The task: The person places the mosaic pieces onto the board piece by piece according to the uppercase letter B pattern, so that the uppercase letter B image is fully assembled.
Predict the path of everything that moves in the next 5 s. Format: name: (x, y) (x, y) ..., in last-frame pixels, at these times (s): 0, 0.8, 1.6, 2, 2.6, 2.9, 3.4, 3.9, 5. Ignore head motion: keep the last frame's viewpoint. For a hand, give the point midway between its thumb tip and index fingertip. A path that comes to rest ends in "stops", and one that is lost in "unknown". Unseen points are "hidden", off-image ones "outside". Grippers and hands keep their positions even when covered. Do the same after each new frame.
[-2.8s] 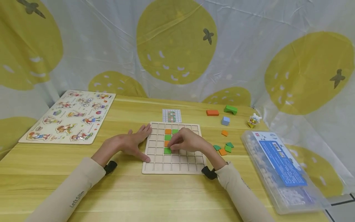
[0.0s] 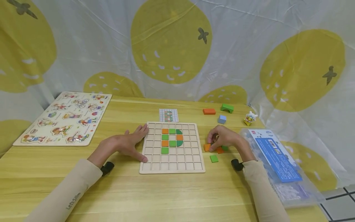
orange square tile: (207, 147) (173, 149) stops
teal quarter-circle tile: (214, 146) (214, 146) (214, 146) (214, 146) (213, 145) (213, 144) (193, 143) (180, 150) (180, 151)
right hand: (206, 148) (170, 148) (186, 141) (212, 144) (210, 146) (211, 145) (191, 143) (176, 149) (207, 144)

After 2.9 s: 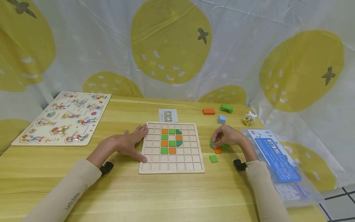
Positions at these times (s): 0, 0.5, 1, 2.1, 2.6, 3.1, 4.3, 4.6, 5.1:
teal quarter-circle tile: (212, 144) (193, 143) (180, 150) stops
green square tile: (214, 158) (214, 158) (214, 158) (214, 158) (214, 158) (214, 158) (214, 158) (214, 158) (200, 132)
teal quarter-circle tile: (226, 142) (226, 142) (226, 142) hidden hidden hidden (213, 134) stops
orange square tile: (218, 150) (218, 150) (218, 150) (218, 150) (209, 138) stops
right hand: (210, 145) (190, 143) (176, 149) (206, 144) (211, 142) (209, 135) (210, 135) (204, 133) (198, 133)

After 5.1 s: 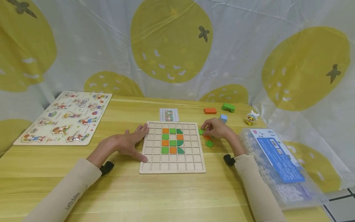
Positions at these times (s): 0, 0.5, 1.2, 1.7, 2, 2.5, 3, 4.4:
green square tile: (201, 132) (202, 132) (181, 157) stops
right hand: (199, 133) (200, 132) (178, 155) (178, 155) (195, 138) (211, 134) (211, 137) (213, 138)

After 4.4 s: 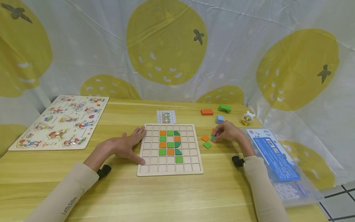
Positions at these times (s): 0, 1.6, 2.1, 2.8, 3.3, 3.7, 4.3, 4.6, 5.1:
teal quarter-circle tile: (213, 138) (180, 167) stops
orange square tile: (216, 130) (216, 130) (216, 130) (216, 130) (216, 130) (216, 130) (216, 130) (215, 133) (204, 135)
right hand: (210, 139) (179, 160) (176, 157) (175, 158) (176, 160) (196, 136) (213, 131) (213, 134) (201, 136)

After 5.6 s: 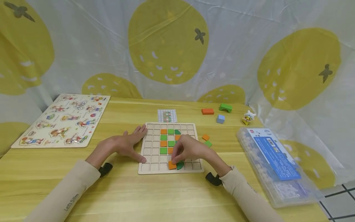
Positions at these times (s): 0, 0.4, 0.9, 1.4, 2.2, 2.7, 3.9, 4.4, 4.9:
green square tile: (208, 144) (208, 144) (208, 144) (208, 144) (208, 145) (171, 158) (163, 167) stops
right hand: (169, 163) (169, 165) (184, 151) (206, 144) (206, 145) (170, 157) (178, 146) (203, 135) (203, 137)

